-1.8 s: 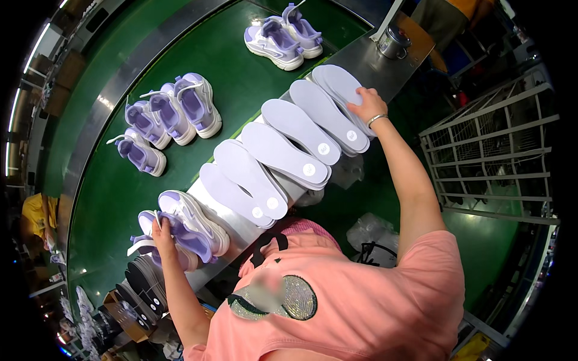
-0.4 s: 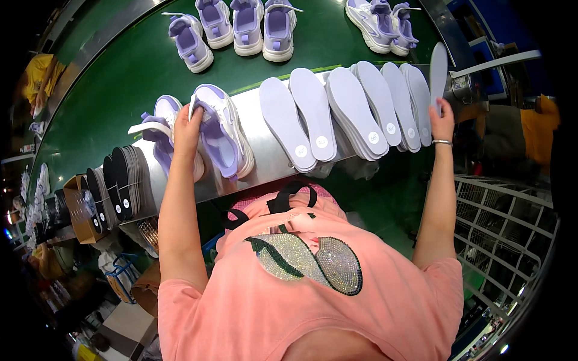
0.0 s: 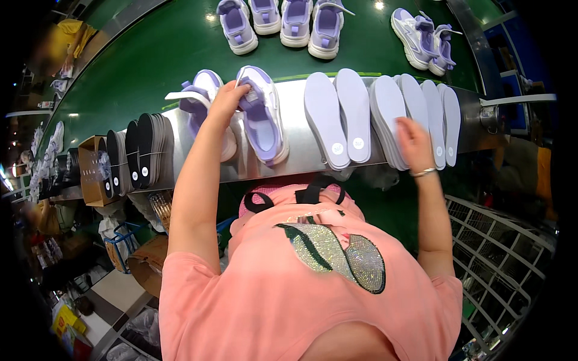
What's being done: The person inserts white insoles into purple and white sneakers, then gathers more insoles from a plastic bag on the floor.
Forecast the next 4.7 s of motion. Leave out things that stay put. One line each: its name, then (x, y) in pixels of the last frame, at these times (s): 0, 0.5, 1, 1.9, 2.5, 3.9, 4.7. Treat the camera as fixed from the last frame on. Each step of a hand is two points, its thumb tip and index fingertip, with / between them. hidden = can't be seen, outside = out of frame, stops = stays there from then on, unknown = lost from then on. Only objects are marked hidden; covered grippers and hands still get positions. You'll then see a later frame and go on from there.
purple and white sneaker: (261, 116) (277, 127) (275, 122) (275, 120) (273, 123) (275, 125) (239, 128)
white insole: (354, 114) (359, 106) (285, 165) (276, 150) (288, 162) hidden (272, 147)
left hand: (247, 86)/(251, 89) (266, 100)/(265, 100) (272, 99)/(272, 99) (277, 106)/(278, 100) (276, 106)/(274, 100) (279, 103)/(279, 101) (203, 116)/(208, 107)
right hand: (400, 125)/(400, 119) (359, 127)/(373, 122) (299, 160)/(306, 171) (272, 155)/(282, 151) (291, 162)/(298, 158) (290, 143)/(296, 139) (299, 142)/(302, 129)

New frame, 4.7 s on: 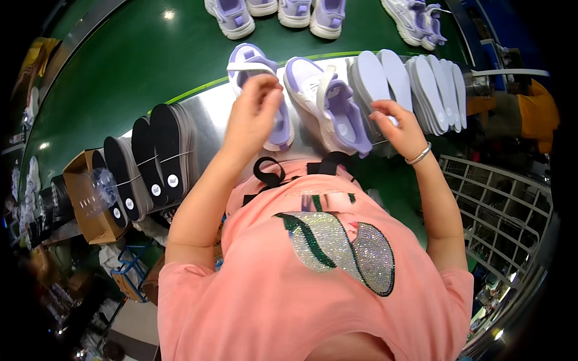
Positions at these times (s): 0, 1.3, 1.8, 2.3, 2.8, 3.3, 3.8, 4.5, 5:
purple and white sneaker: (253, 81) (151, 47) (107, 68) (107, 77) stops
purple and white sneaker: (327, 104) (205, 53) (144, 54) (137, 59) stops
purple and white sneaker: (230, 15) (230, 15) (230, 15) outside (269, 36) (294, 77) (288, 88) (281, 86) (277, 85)
purple and white sneaker: (261, 5) (261, 5) (261, 5) outside (295, 36) (322, 55) stops
purple and white sneaker: (294, 11) (294, 11) (283, 5) (383, 4) (377, 2) stops
purple and white sneaker: (328, 16) (328, 16) (322, 3) (410, 12) (408, 20) stops
white insole: (372, 83) (372, 83) (372, 83) (372, 83) (381, 93) (379, 90) (344, 115) (302, 95) hidden
left hand: (277, 92)/(276, 81) (166, 62)/(154, 59) (144, 36)/(132, 25) (249, 24)/outside (298, 73)/(290, 64) (278, 99)/(264, 92) (288, 59)/(283, 63) (290, 87)/(279, 68) (288, 92)/(282, 70)
right hand: (376, 117)/(373, 105) (330, 50)/(330, 32) (285, 20)/(299, 14) (396, 22)/(406, 21) (382, 100)/(389, 90) (379, 110)/(391, 102) (345, 135)/(343, 131) (313, 114)/(311, 111) (310, 117)/(305, 112)

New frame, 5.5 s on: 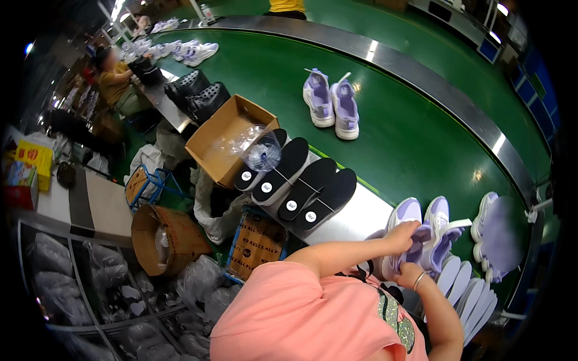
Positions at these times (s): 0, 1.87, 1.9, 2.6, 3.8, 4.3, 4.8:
purple and white sneaker: (402, 233) (391, 207) (391, 207) (391, 207) (391, 207) (391, 207) (385, 200)
purple and white sneaker: (438, 235) (426, 239) (425, 240) (412, 243) (409, 239) (409, 241) (397, 225)
white insole: (458, 285) (458, 285) (458, 285) (461, 281) hidden (414, 253) hidden
left hand: (409, 238)/(418, 225) (402, 219)/(412, 194) (414, 234)/(428, 209) (425, 225)/(419, 218) (423, 227)/(420, 220) (423, 227)/(420, 220) (392, 239)/(395, 203)
right hand: (395, 278)/(401, 273) (415, 272)/(422, 265) (417, 274)/(424, 265) (460, 287)/(454, 288) (407, 261)/(408, 261) (410, 277)/(411, 271) (379, 264)/(384, 259)

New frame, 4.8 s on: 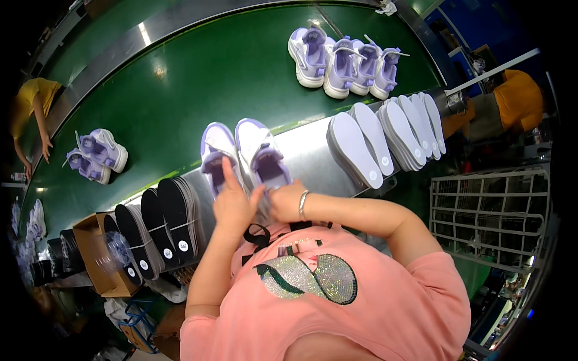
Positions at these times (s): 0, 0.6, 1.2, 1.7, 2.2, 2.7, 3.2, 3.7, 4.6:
purple and white sneaker: (220, 161) (149, 105) (151, 120) stops
purple and white sneaker: (263, 158) (185, 99) (180, 111) stops
purple and white sneaker: (308, 56) (308, 56) (260, 145) (267, 162) (265, 162) (267, 158) (266, 157) (268, 157) (274, 159)
purple and white sneaker: (340, 68) (340, 60) (295, 120) (291, 158) (291, 158) (291, 158) (291, 158) (291, 158) (306, 138)
white insole: (355, 149) (355, 149) (355, 149) (354, 135) (331, 145) (287, 167) hidden hidden (284, 175)
left hand: (258, 186)/(223, 159) (179, 115)/(164, 100) (258, 135)/(242, 121) (254, 141)/(252, 138) (260, 144)/(254, 142) (267, 154)/(260, 140) (268, 154)/(263, 142) (269, 157)/(265, 144) (264, 141)/(264, 138)
right hand: (274, 213)/(277, 201) (318, 83)/(324, 66) (296, 175)/(295, 164) (352, 153)/(361, 142) (345, 165)/(351, 159) (296, 180)/(300, 172) (288, 173)/(287, 170) (287, 179)/(284, 171) (306, 170)/(301, 164)

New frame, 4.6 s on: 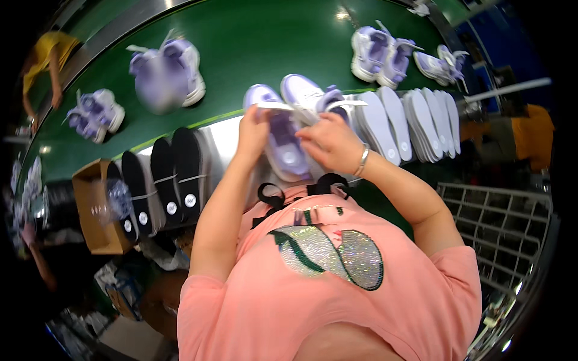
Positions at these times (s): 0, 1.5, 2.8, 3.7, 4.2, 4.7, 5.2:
purple and white sneaker: (276, 131) (265, 117) (265, 117) (265, 117) (265, 117) (265, 117) (271, 113)
purple and white sneaker: (312, 102) (325, 116) (328, 117) (329, 115) (326, 118) (331, 116) (320, 112)
white insole: (285, 149) (268, 135) (268, 135) (268, 135) (268, 135) (268, 135) hidden
white insole: (396, 122) (345, 123) (345, 121) (348, 122) (350, 118) (352, 113) (344, 120)
left hand: (267, 110)/(268, 107) (326, 103)/(317, 98) (329, 101)/(320, 96) (326, 105)/(317, 99) (329, 103)/(321, 100) (336, 101)/(323, 97) (318, 138)/(292, 105)
right hand: (310, 145)/(304, 137) (346, 142)/(350, 132) (354, 147)/(350, 141) (351, 149)/(350, 146) (343, 136)/(342, 134) (350, 139)/(350, 137) (334, 158)/(330, 147)

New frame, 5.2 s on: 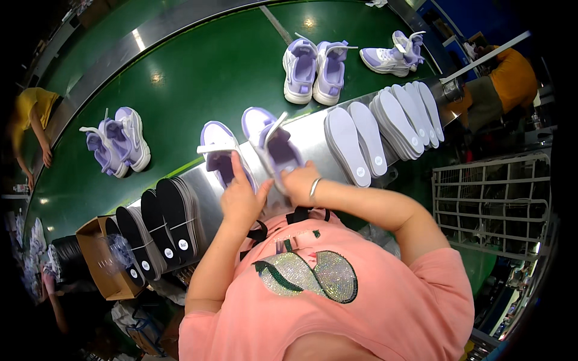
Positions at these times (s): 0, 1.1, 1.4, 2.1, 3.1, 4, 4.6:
purple and white sneaker: (225, 158) (158, 121) stops
purple and white sneaker: (274, 146) (187, 107) stops
purple and white sneaker: (300, 70) (257, 137) (264, 149) (267, 157) (271, 153) stops
purple and white sneaker: (330, 72) (282, 109) (296, 126) stops
white insole: (348, 144) (348, 144) (350, 134) (362, 119) (293, 159) (289, 166) (287, 170)
left hand: (268, 181)/(233, 155) (264, 146)/(238, 129) (268, 157)/(240, 139) (260, 126)/(257, 136) (270, 149)/(261, 135) (277, 158)/(267, 138) (271, 155)/(267, 133)
right hand: (292, 195)/(288, 182) (292, 171)/(285, 158) (342, 141)/(348, 130) (361, 136)/(372, 124) (303, 174)/(303, 166) (287, 170)/(287, 164) (298, 191)/(294, 179)

